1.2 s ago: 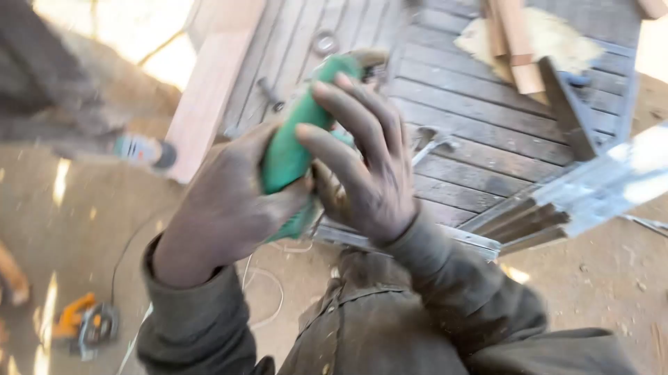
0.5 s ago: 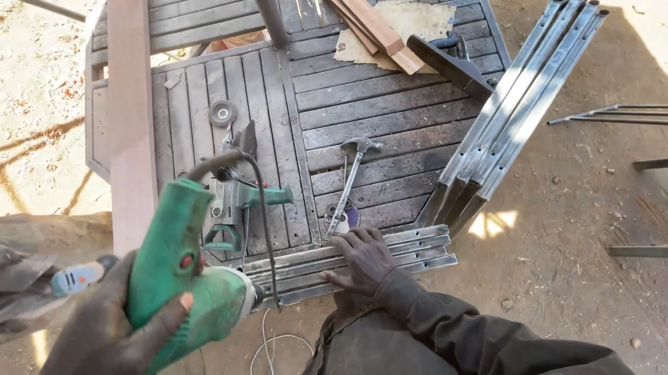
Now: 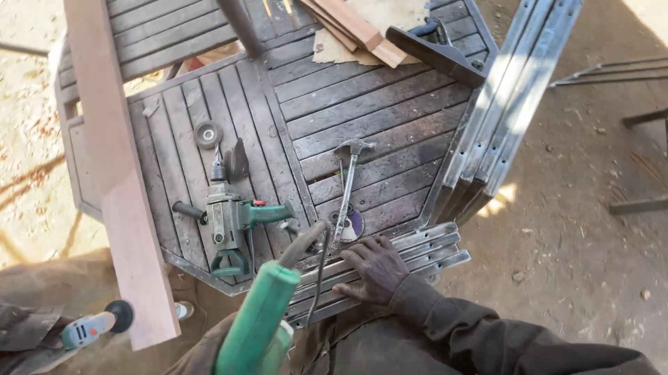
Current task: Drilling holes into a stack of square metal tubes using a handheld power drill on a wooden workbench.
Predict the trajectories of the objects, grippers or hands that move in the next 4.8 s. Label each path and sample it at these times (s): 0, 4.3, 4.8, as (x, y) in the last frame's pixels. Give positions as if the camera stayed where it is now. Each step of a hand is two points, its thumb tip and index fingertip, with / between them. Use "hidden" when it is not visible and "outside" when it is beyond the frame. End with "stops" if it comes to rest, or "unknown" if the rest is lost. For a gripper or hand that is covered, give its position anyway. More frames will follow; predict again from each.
green corded power drill: (259, 328) outside outside
left hand: (242, 303)/(272, 322) outside/(257, 356) outside

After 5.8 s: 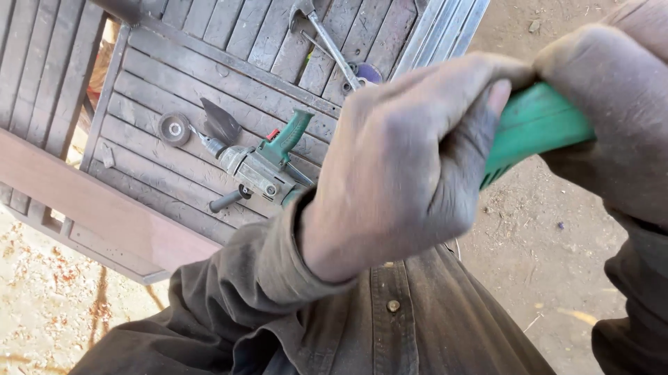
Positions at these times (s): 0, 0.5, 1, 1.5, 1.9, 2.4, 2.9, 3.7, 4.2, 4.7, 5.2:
green corded power drill: (522, 130) (518, 146) (500, 171) (479, 155) (436, 163) (449, 162) (467, 131) (485, 149) (481, 151) (476, 160) (478, 156)
left hand: (502, 90)/(533, 79) (483, 116)/(528, 96) (457, 143)/(511, 129) (425, 155)/(470, 126) (381, 157)/(419, 139) (398, 169)/(438, 142) (411, 126)/(450, 108) (419, 121)/(462, 99) (427, 136)/(466, 106) (423, 141)/(463, 125) (433, 148)/(470, 127)
right hand: (500, 75)/(548, 95) (516, 83)/(561, 110) (519, 143)/(535, 124) (503, 79)/(508, 110) (507, 28)/(487, 103) (529, 34)/(503, 114) (569, 1)/(525, 98) (454, 149)/(500, 105) (465, 106)/(509, 88) (465, 116)/(513, 117) (568, 47)/(518, 110)

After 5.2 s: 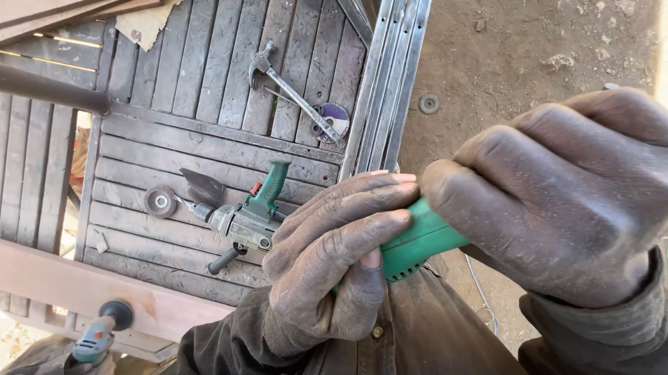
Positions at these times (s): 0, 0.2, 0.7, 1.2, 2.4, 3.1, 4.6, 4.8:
green corded power drill: (417, 237) (417, 235) (396, 246) (377, 238) (433, 246) (435, 233) (434, 253) (436, 258)
left hand: (373, 247)/(404, 216) (369, 242)/(400, 212) (340, 244)/(364, 207) (316, 233)/(338, 201) (384, 255)/(416, 221) (390, 246)/(420, 210) (386, 258)/(411, 226) (390, 264)/(416, 231)
right hand: (468, 134)/(449, 178) (490, 121)/(453, 180) (428, 132)/(440, 192) (408, 137)/(419, 187) (404, 172)/(442, 186) (404, 153)/(457, 166) (457, 187)/(456, 192) (459, 193)/(456, 199)

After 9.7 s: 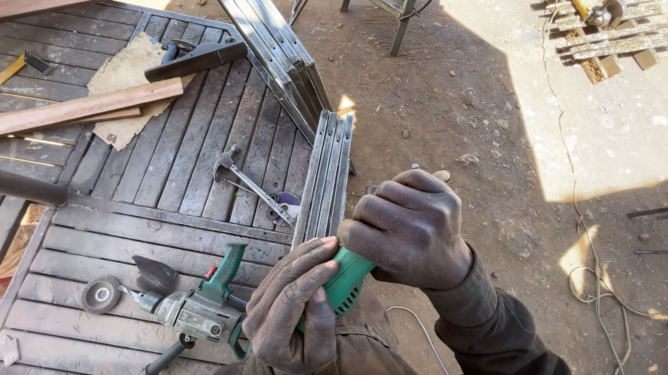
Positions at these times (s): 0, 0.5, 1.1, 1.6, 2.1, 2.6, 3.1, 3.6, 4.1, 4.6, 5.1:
green corded power drill: (347, 277) (349, 280) (342, 277) (346, 279) (340, 278) (344, 280) (338, 282) (335, 286) (329, 278) (323, 272) (322, 276)
left hand: (315, 288)/(334, 265) (317, 289)/(337, 268) (310, 288)/(328, 263) (316, 290)/(334, 265) (309, 289)/(327, 264) (313, 295)/(332, 269) (308, 297)/(326, 268) (304, 297)/(322, 268) (348, 325)/(333, 225) (340, 312)/(323, 228) (341, 315)/(322, 232)
right hand: (348, 227)/(357, 236) (351, 224)/(356, 240) (348, 219)/(349, 234) (344, 229)/(353, 239) (339, 225)/(345, 237) (331, 233)/(343, 242) (327, 231)/(343, 242) (317, 240)/(336, 243) (319, 223)/(343, 234) (305, 220)/(328, 224) (310, 218)/(331, 227)

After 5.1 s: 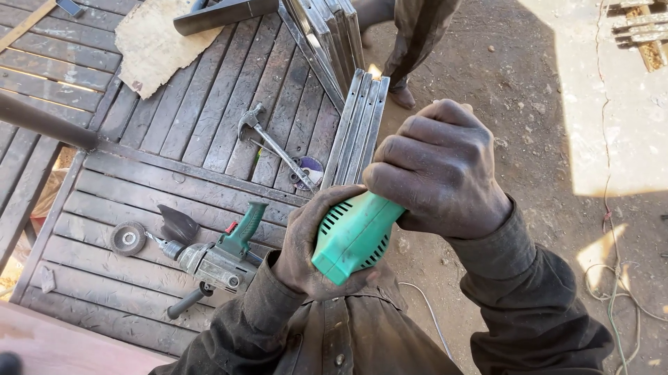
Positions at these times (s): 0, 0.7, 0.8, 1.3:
green corded power drill: (360, 231) (353, 230) (350, 225) (402, 198)
left hand: (374, 273)/(360, 189) (367, 271)/(351, 193) (365, 269)/(347, 183) (393, 266)/(391, 162)
right hand: (359, 167)/(376, 181) (345, 166)/(367, 183) (352, 159)/(367, 170) (450, 184)/(429, 130)

